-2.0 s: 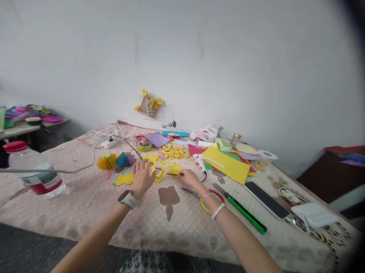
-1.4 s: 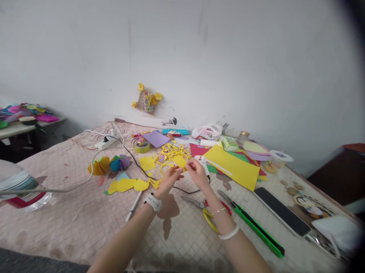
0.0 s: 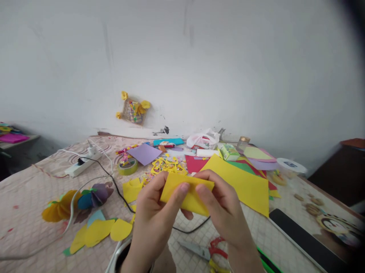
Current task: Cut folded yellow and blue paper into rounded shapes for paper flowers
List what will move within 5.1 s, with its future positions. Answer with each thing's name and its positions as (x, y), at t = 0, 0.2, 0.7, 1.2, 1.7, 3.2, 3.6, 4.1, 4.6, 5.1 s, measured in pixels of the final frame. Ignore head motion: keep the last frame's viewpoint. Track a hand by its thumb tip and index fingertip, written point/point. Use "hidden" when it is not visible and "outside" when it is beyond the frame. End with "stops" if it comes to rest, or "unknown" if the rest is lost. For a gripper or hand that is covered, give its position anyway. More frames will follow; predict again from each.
folded yellow paper: (187, 193) (186, 187) (190, 193) (189, 194) (189, 195) (191, 201) (192, 179) (194, 177) (191, 180) (183, 182)
left hand: (189, 185)/(183, 190) (184, 180)/(180, 187) (186, 184)/(185, 194) (185, 185)/(183, 195) (184, 185)/(183, 195) (195, 190)/(188, 201) (191, 181)/(188, 182) (184, 179)/(181, 180) (177, 176)/(173, 179) (167, 170)/(167, 173)
right hand: (195, 185)/(191, 187) (193, 190)/(189, 186) (194, 184)/(193, 193) (191, 186)/(190, 193) (193, 184)/(193, 198) (197, 192)/(206, 200) (202, 181)/(207, 190) (203, 180)/(209, 189) (201, 181)/(208, 191) (191, 183)/(198, 191)

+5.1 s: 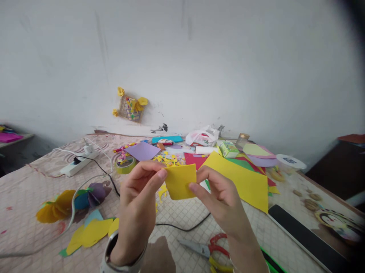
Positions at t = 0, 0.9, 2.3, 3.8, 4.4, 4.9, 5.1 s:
folded yellow paper: (181, 181) (221, 178) (196, 190) (182, 187) (195, 195) (193, 189) (190, 198)
yellow paper petal cutout: (114, 227) (114, 227) (114, 227) (151, 212) (188, 186) hidden hidden
left hand: (164, 169)/(163, 172) (185, 181)/(183, 189) (187, 184)/(188, 194) (147, 200)/(145, 203) (185, 181)/(180, 186) (179, 185)/(178, 192) (180, 192)/(180, 193)
right hand: (190, 182)/(197, 190) (236, 165)/(232, 169) (192, 181)/(193, 186) (182, 181)/(181, 181) (198, 171)/(192, 178) (191, 180)/(188, 178) (191, 186)/(185, 183)

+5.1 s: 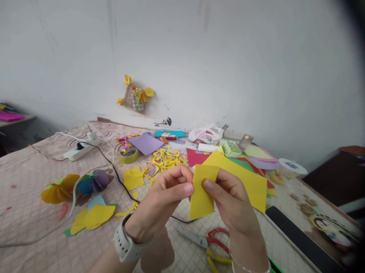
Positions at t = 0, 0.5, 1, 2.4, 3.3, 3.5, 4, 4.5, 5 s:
folded yellow paper: (203, 191) (207, 186) (207, 182) (203, 188) (208, 181) (207, 181) (200, 179) (198, 195) (211, 184)
left hand: (197, 185)/(193, 186) (201, 191)/(194, 187) (201, 189)/(195, 189) (195, 188)/(190, 190) (203, 199)/(195, 199) (200, 191)/(192, 197) (199, 192)/(191, 199) (202, 210)/(197, 218) (205, 199)/(196, 197)
right hand: (203, 180)/(197, 176) (206, 174)/(201, 179) (207, 173)/(205, 182) (197, 182)/(193, 184) (204, 176)/(201, 176) (202, 176)/(201, 179) (204, 174)/(207, 180) (196, 185)/(200, 191) (211, 174)/(213, 178)

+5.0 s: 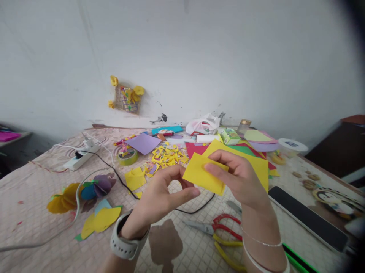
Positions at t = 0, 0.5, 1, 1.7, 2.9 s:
folded yellow paper: (205, 174) (202, 172) (195, 173) (193, 174) (163, 169)
left hand: (201, 190)/(193, 189) (190, 177)/(186, 189) (183, 179)/(177, 189) (192, 183)/(190, 190) (176, 176)/(179, 188)
right hand: (204, 164)/(208, 168) (202, 164)/(205, 167) (199, 165)/(201, 165) (196, 165)/(199, 168) (272, 215)/(273, 214)

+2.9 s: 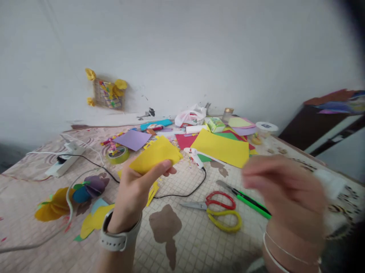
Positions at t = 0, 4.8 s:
folded yellow paper: (156, 157) (136, 144)
scissors with red and yellow handles: (208, 207) (191, 161)
left hand: (169, 162)/(172, 171) (151, 145)/(149, 155)
right hand: (247, 177)/(247, 177) (169, 168)/(168, 170)

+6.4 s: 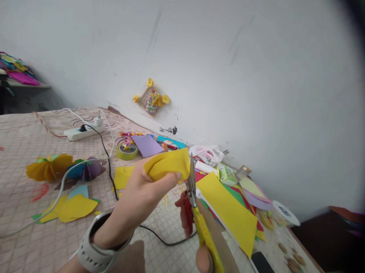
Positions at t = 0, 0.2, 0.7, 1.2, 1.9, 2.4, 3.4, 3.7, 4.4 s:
folded yellow paper: (168, 164) (168, 164) (168, 164) (168, 164) (167, 164) (168, 162) (209, 197) (191, 175) (157, 155)
scissors with red and yellow handles: hidden hidden (194, 203) (194, 203) (194, 203) (199, 204) (262, 202) (233, 199) (183, 204)
left hand: (181, 174)/(174, 180) (181, 173)/(173, 180) (182, 173)/(174, 180) (182, 172)/(174, 180) (183, 172)/(180, 179) (183, 170)/(184, 171) (220, 211)/(219, 209) (202, 184)/(200, 183) (168, 156)/(169, 158)

